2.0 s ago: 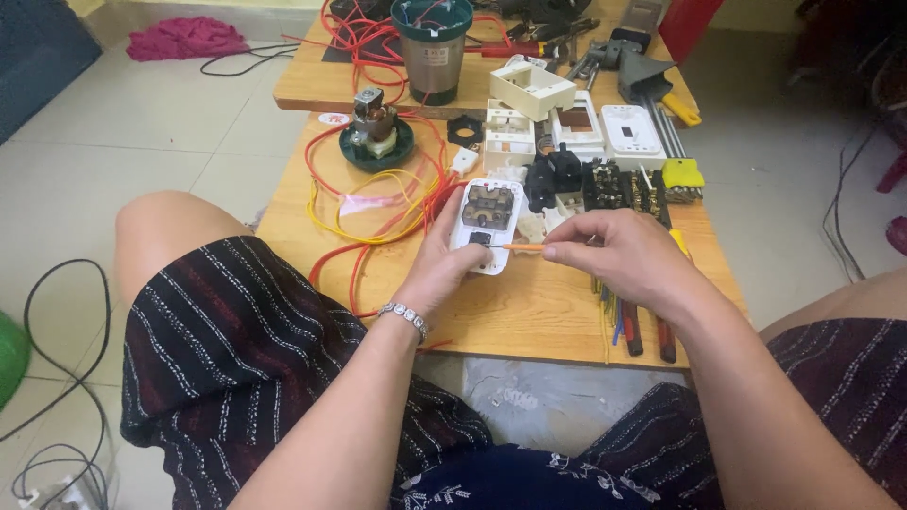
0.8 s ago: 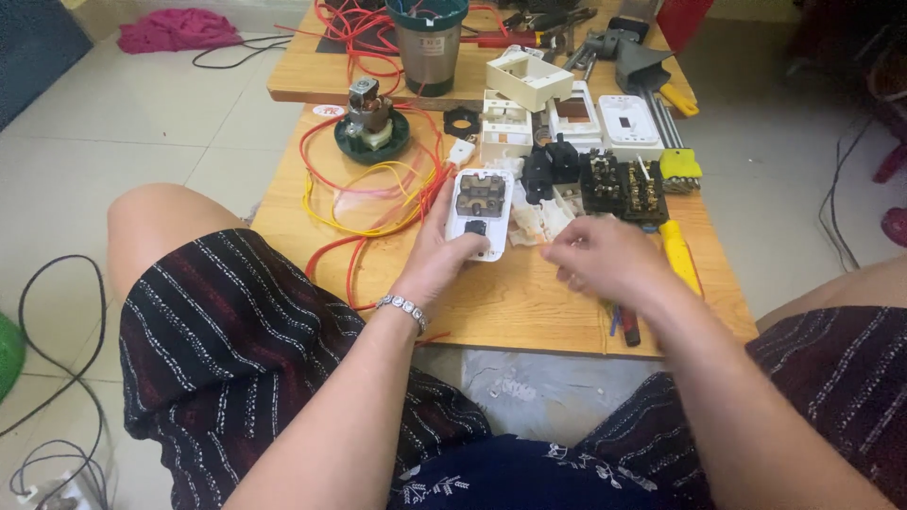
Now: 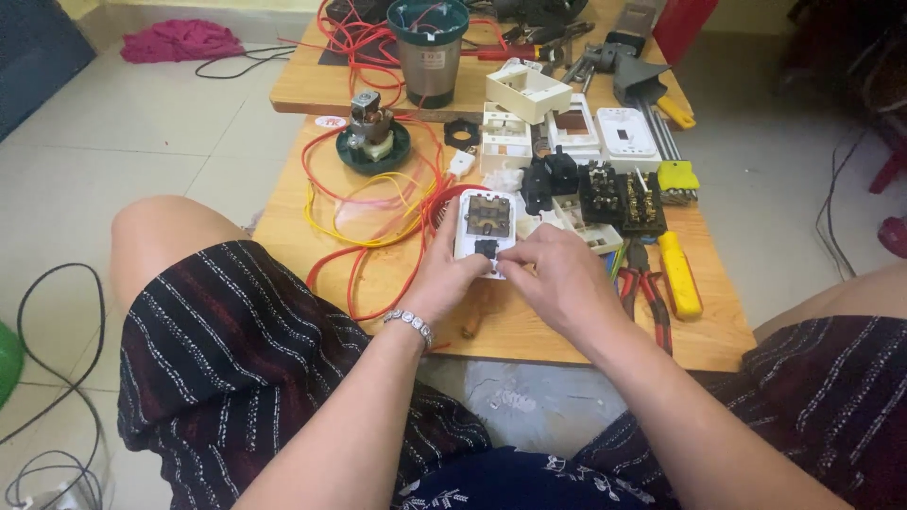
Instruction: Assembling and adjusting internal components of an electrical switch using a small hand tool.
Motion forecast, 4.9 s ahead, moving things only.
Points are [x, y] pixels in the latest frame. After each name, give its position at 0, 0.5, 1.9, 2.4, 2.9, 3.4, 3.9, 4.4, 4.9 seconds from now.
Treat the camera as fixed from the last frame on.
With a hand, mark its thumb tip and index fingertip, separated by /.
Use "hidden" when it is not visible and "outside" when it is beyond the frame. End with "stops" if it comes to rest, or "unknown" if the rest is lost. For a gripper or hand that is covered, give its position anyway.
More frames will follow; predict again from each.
white switch and socket plate: [486, 231] [481, 224] [476, 221] [475, 217] stops
left hand: [489, 266]/[456, 196] [487, 260]/[448, 197] [514, 252]/[494, 214] [508, 247]/[488, 212] [504, 251]/[477, 211] [504, 264]/[477, 215] [499, 263]/[473, 214] [497, 260]/[472, 212] [500, 258]/[467, 206]
right hand: [507, 266]/[501, 262] [510, 253]/[508, 243] [517, 220]/[514, 215] [508, 228]/[505, 215] [508, 233]/[506, 216] [513, 238]/[514, 231] stops

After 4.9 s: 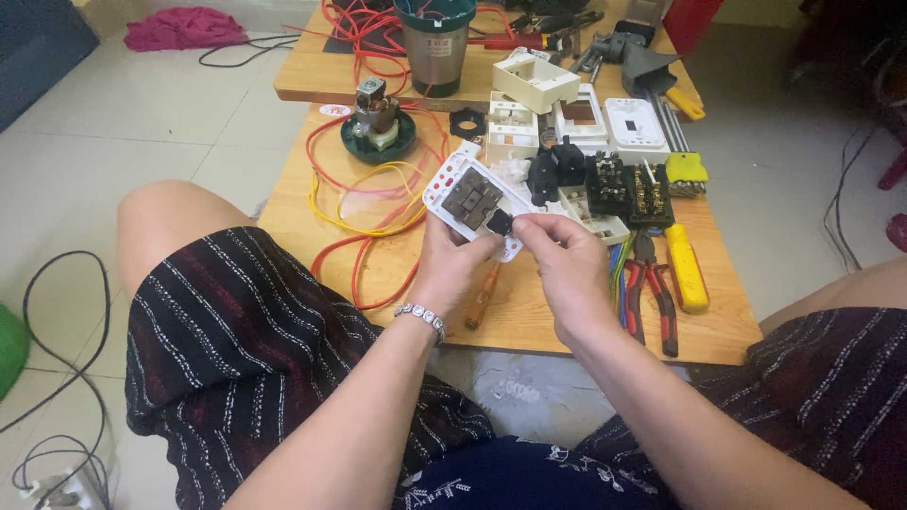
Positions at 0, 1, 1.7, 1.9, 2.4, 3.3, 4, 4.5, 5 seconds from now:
left hand: [504, 249]/[472, 196] [495, 248]/[468, 200] [496, 252]/[468, 197] [496, 254]/[466, 198] [496, 254]/[467, 202] [504, 249]/[470, 195] [497, 230]/[452, 186] [491, 232]/[461, 162] [480, 225]/[446, 187]
right hand: [516, 228]/[518, 221] [516, 229]/[519, 227] [516, 234]/[518, 228] [517, 234]/[518, 227] [515, 232]/[518, 224] [519, 228]/[519, 229] [507, 230]/[509, 213] [528, 234]/[522, 232] [535, 242]/[541, 220]

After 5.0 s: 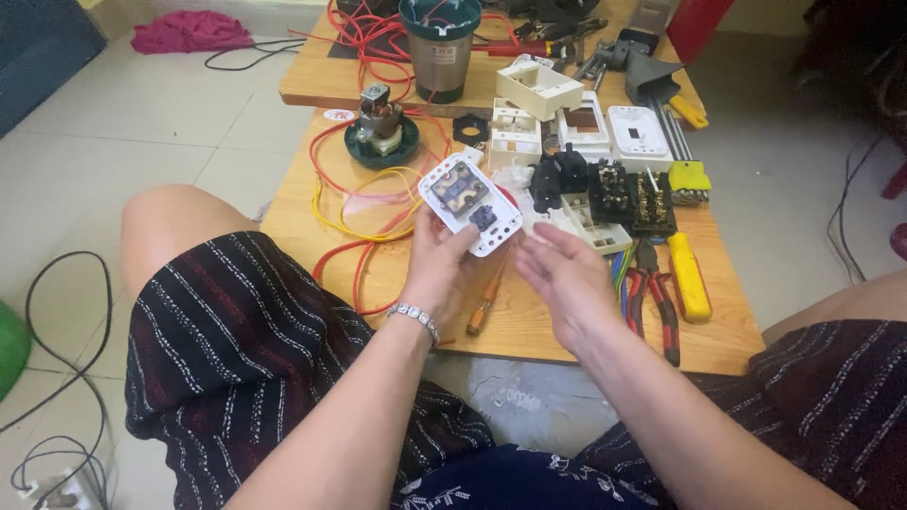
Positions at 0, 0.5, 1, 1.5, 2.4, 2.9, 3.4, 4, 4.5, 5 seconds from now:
white switch and socket plate: [469, 204] [476, 208] [501, 217] [496, 219] [483, 214] [488, 215] [464, 206] [464, 204] [476, 208] [479, 207]
small orange screwdriver: [486, 297] [486, 297] [486, 297] [486, 297] [486, 297] [486, 297] [486, 297] [518, 300] [551, 214] [541, 231]
left hand: [484, 231]/[450, 192] [464, 212]/[465, 194] [514, 241]/[482, 205] [514, 239]/[477, 211] [509, 241]/[480, 194] [509, 243]/[488, 198] [485, 227]/[465, 189] [479, 230]/[426, 190] [483, 232]/[446, 184] [480, 233]/[455, 181]
right hand: [539, 249]/[546, 226] [548, 220]/[562, 193] [535, 220]/[546, 188] [528, 224]/[546, 186] [517, 249]/[530, 181] [531, 246]/[536, 173] [527, 247]/[526, 219] [502, 308]/[509, 293] [560, 240]/[552, 219] [555, 248]/[549, 229]

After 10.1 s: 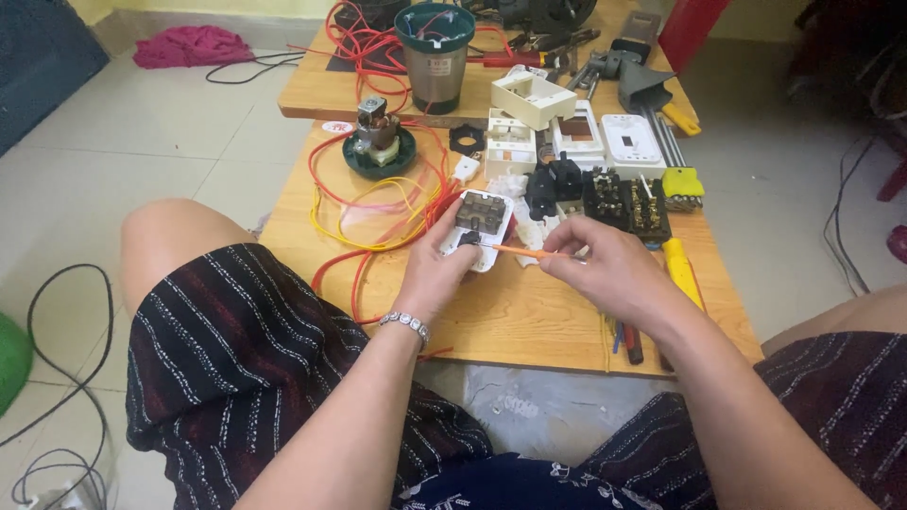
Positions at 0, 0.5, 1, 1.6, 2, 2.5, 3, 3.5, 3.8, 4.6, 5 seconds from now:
small orange screwdriver: [533, 252] [535, 255] [536, 256] [533, 255] [534, 256] [534, 257] [533, 256] [535, 250] [536, 244] [530, 233] [556, 240]
left hand: [478, 254]/[463, 200] [485, 252]/[467, 200] [485, 253]/[467, 200] [485, 254]/[469, 200] [485, 255]/[469, 198] [484, 254]/[470, 198] [485, 256]/[471, 197] [486, 251]/[468, 198] [483, 245]/[465, 194] [483, 251]/[467, 200] [489, 268]/[487, 198]
right hand: [549, 269]/[550, 255] [547, 275]/[550, 257] [548, 274]/[549, 258] [549, 267]/[549, 263] [552, 274]/[548, 265] [550, 273]/[549, 263] [554, 270]/[550, 264] [548, 265]/[549, 252] [548, 260]/[550, 242] [521, 253]/[521, 244] [533, 252]/[529, 250]

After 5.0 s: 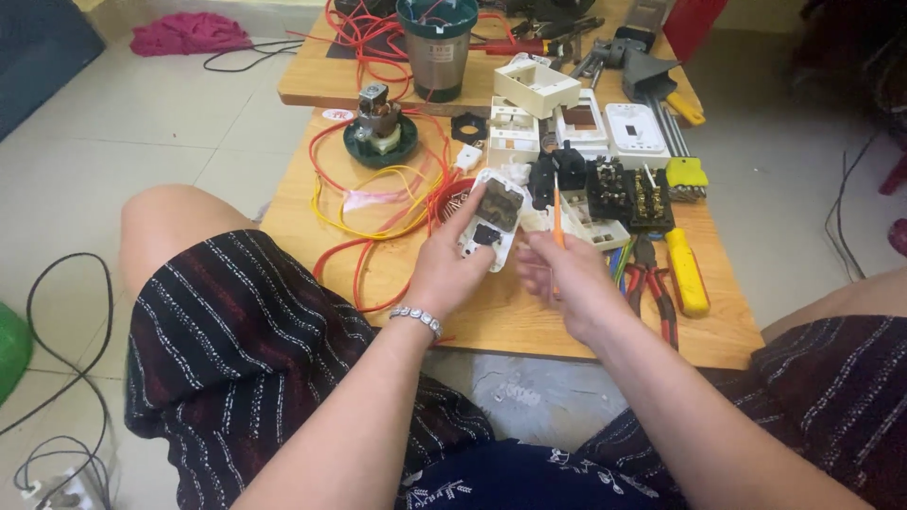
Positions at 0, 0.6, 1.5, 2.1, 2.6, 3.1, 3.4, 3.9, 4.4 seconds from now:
white switch and socket plate: [492, 218] [522, 215] [468, 219] [470, 222] [485, 226] [504, 229] [506, 230] [497, 229] [497, 230]
small orange screwdriver: [557, 227] [545, 250] [552, 237] [566, 225] [562, 218] [563, 221] [558, 219] [539, 227] [538, 227]
left hand: [490, 254]/[488, 184] [497, 265]/[535, 204] [478, 246]/[455, 190] [479, 246]/[453, 194] [487, 245]/[464, 205] [514, 255]/[474, 200] [523, 257]/[479, 204] [510, 251]/[475, 204] [516, 254]/[486, 202]
right hand: [535, 239]/[530, 237] [515, 256]/[520, 255] [523, 266]/[520, 245] [523, 248]/[532, 228] [520, 243]/[528, 220] [522, 242]/[535, 220] [521, 242]/[536, 218] [518, 238]/[535, 210] [509, 240]/[535, 214]

